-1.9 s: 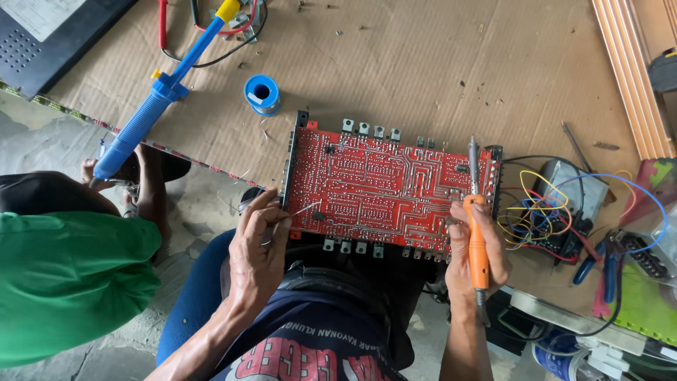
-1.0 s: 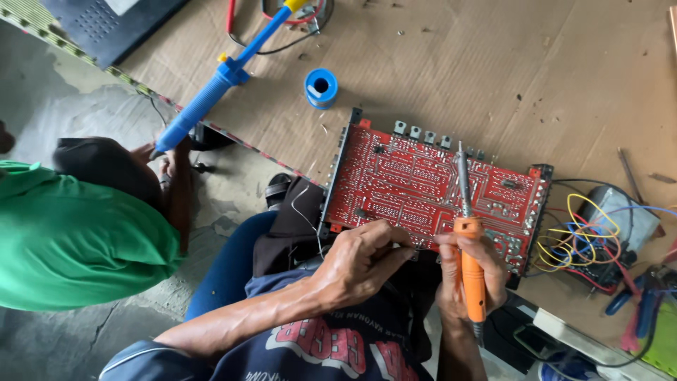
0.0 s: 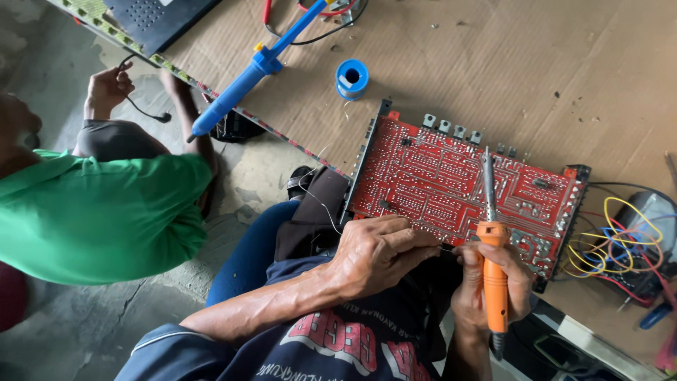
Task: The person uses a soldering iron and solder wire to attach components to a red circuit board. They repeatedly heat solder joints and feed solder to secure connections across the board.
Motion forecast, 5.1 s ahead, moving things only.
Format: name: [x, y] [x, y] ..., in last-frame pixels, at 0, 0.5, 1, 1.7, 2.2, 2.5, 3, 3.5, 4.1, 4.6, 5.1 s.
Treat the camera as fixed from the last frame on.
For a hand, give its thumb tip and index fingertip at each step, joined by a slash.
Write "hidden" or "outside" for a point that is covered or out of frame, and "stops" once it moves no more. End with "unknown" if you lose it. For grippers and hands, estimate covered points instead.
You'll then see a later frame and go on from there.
orange-handled soldering iron: [493, 238] [488, 228] [505, 216] [506, 218] [505, 218] [505, 216] [489, 209] [485, 207] [492, 212] [504, 213] [504, 213]
strand of solder wire: [441, 249] [420, 238] [395, 189] [342, 210] [341, 210] [339, 212] [338, 212] [337, 212] [338, 211] [339, 208] [336, 219]
left hand: [436, 250]/[435, 239] [412, 240]/[413, 231] [397, 188]/[386, 189] [438, 161]/[435, 163] [439, 165]/[435, 167] [435, 166]/[430, 166] [426, 161]/[425, 164] [426, 160]/[426, 163] [428, 160]/[425, 163] [426, 167]/[426, 167] [431, 206]/[432, 200]
right hand: [472, 252]/[487, 253] [470, 244]/[486, 243] [504, 233]/[523, 215] [510, 225]/[519, 224] [510, 228]/[521, 224] [509, 226]/[520, 222] [487, 216]/[497, 213] [488, 216]/[498, 213] [497, 222]/[506, 215] [499, 224]/[514, 218] [501, 227]/[518, 216]

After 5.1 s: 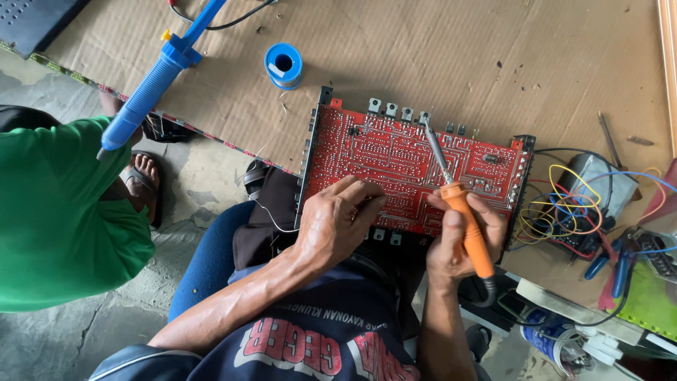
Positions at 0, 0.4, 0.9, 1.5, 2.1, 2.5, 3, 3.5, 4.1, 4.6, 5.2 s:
orange-handled soldering iron: [456, 198] [466, 197] [437, 197] [440, 195] [448, 198] [443, 203] [440, 202] [438, 201] [408, 179] [401, 176] [400, 175]
strand of solder wire: [284, 230] [281, 231] [390, 211] [364, 198] [344, 175] [343, 174] [339, 171] [312, 154] [320, 140] stops
left hand: [383, 201]/[384, 194] [377, 204]/[379, 197] [383, 214]/[385, 208] [362, 199]/[357, 194] [343, 176]/[338, 177] [341, 175]/[336, 176] [338, 175]/[333, 175] [310, 160]/[305, 161] [318, 143]/[312, 145] stops
right hand: [454, 213]/[470, 199] [478, 214]/[483, 203] [419, 207]/[436, 197] [427, 209]/[444, 198] [448, 211]/[466, 201] [448, 216]/[462, 207] [444, 214]/[458, 204] [439, 214]/[455, 204] [407, 191]/[421, 173] [401, 189]/[414, 175] [401, 188]/[413, 174]

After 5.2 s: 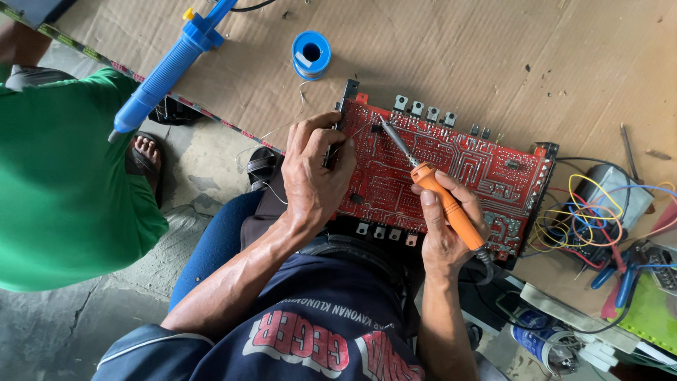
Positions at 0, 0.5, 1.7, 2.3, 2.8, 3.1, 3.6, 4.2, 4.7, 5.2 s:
orange-handled soldering iron: [426, 178] [426, 177] [425, 180] [428, 185] [441, 183] [433, 202] [429, 204] stops
strand of solder wire: [350, 138] [350, 137] [348, 139] [345, 148] [340, 164] [338, 170] [340, 167] [342, 186] [346, 175] [345, 174]
left hand: [349, 140]/[344, 142] [350, 138]/[343, 141] [347, 141]/[341, 142] [344, 151]/[340, 154] [340, 167]/[333, 169] [339, 174]/[334, 175] [340, 171]/[334, 173] [342, 188]/[333, 189] [345, 177]/[337, 182] [345, 176]/[336, 182]
right hand: [426, 192]/[439, 178] [427, 193]/[439, 177] [423, 196]/[438, 181] [427, 200]/[442, 185] [435, 198]/[453, 186] [439, 211]/[446, 202] [439, 211]/[442, 203] stops

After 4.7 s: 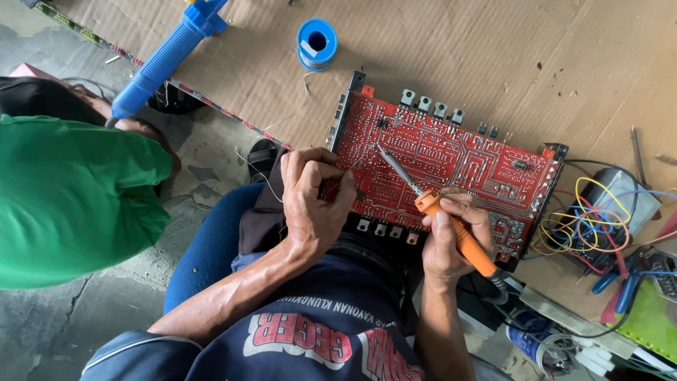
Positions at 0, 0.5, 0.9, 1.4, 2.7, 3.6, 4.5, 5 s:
strand of solder wire: [349, 170] [349, 170] [349, 170] [347, 170] [352, 159] [351, 160] [368, 217] [349, 180]
left hand: [349, 172]/[340, 177] [348, 171]/[338, 177] [349, 173]/[340, 177] [346, 170]/[338, 177] [351, 160]/[341, 166] [352, 161]/[342, 167] [370, 219]/[363, 217] [349, 179]/[341, 185]
right hand: [440, 211]/[444, 204] [439, 211]/[443, 204] [438, 211]/[443, 204] [440, 211]/[446, 202] [430, 209]/[438, 197] [429, 208]/[438, 197] [396, 216]/[404, 210] [437, 221]/[443, 215]

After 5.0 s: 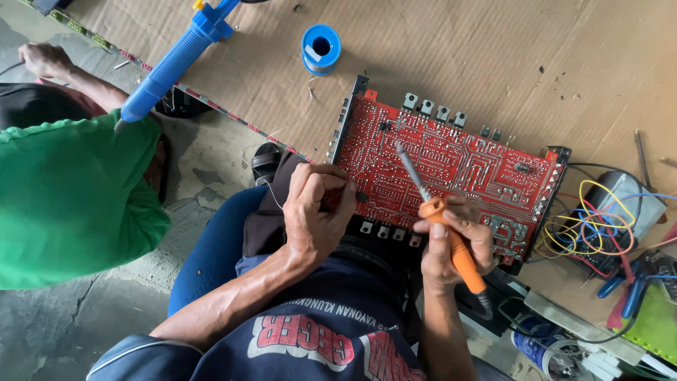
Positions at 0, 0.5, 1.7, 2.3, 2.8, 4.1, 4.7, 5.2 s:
orange-handled soldering iron: [435, 214] [431, 219] [425, 218] [426, 218] [430, 219] [422, 213] [423, 222] [450, 223]
strand of solder wire: [352, 182] [348, 185] [348, 184] [348, 184] [346, 189] [372, 232] [355, 224] [323, 207]
left hand: [352, 182]/[344, 187] [350, 184]/[342, 191] [347, 185]/[342, 193] [348, 183]/[343, 192] [347, 189]/[340, 195] [370, 234]/[366, 231] [354, 227]/[348, 222] [321, 209]/[315, 212]
right hand: [440, 223]/[446, 217] [440, 228]/[441, 223] [436, 229]/[436, 221] [435, 228]/[435, 223] [443, 229]/[442, 223] [400, 230]/[408, 218] [413, 238]/[419, 228] [444, 241]/[463, 230]

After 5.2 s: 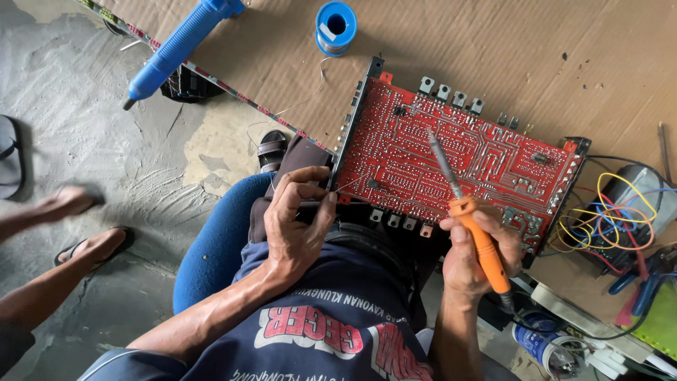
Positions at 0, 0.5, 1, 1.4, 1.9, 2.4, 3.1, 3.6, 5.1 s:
orange-handled soldering iron: [464, 212] [441, 226] [435, 221] [437, 225] [435, 215] [429, 207] [451, 189] [436, 197] [421, 199]
strand of solder wire: [334, 192] [338, 186] [343, 184] [348, 183] [346, 168] [345, 163] [347, 156] stops
left hand: [332, 193]/[326, 197] [338, 189]/[329, 196] [343, 186]/[335, 194] [348, 184]/[339, 191] [345, 171]/[337, 179] [344, 164]/[337, 170] [348, 159]/[339, 165] stops
right hand: [457, 230]/[478, 219] [444, 236]/[454, 228] [440, 232]/[447, 224] [442, 237]/[449, 229] [438, 227]/[447, 218] [432, 219]/[441, 210] [448, 205]/[463, 196] [432, 206]/[445, 201] [425, 206]/[433, 201]

